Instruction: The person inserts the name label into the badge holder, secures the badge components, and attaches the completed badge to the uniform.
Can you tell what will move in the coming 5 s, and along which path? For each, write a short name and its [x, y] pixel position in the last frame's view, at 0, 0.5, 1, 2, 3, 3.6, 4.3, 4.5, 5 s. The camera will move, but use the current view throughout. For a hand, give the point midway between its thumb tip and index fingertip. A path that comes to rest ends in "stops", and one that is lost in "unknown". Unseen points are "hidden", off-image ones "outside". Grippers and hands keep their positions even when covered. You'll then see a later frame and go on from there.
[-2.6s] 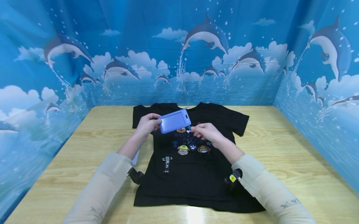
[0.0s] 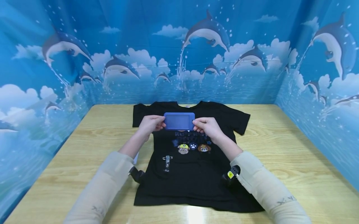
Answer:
solid blue badge back cover: [178, 121] [180, 123] [182, 124] stops
left hand: [164, 119] [166, 119] [168, 121] [169, 123] stops

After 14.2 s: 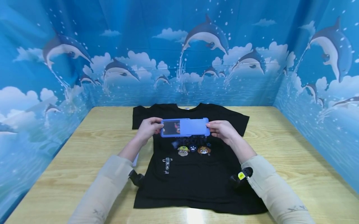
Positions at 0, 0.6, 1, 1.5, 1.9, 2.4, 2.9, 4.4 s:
solid blue badge back cover: [195, 127] [196, 127] [198, 127] [201, 127] [200, 133] [197, 142] [195, 148] [191, 163]
right hand: [206, 125] [207, 125] [210, 125] [213, 125] [211, 130] [208, 137] [205, 142] [199, 153]

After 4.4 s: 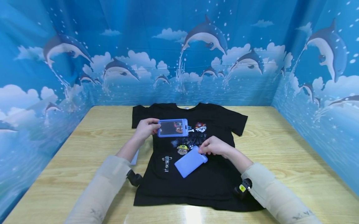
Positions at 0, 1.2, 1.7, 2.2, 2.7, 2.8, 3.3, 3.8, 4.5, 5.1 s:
left hand: [159, 123] [159, 123] [160, 124] [161, 126] stops
right hand: [198, 152] [200, 150] [199, 145] [196, 142] [193, 137] stops

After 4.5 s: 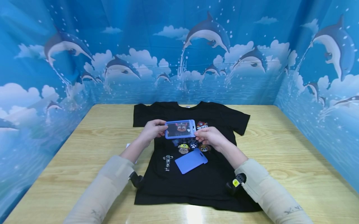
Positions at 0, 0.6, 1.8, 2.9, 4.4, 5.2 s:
white printed name label: [136, 161] [136, 161] [136, 161] [136, 161] [129, 153] [131, 154]
left hand: [167, 125] [164, 126] [141, 132] [130, 145] [129, 149] [129, 148]

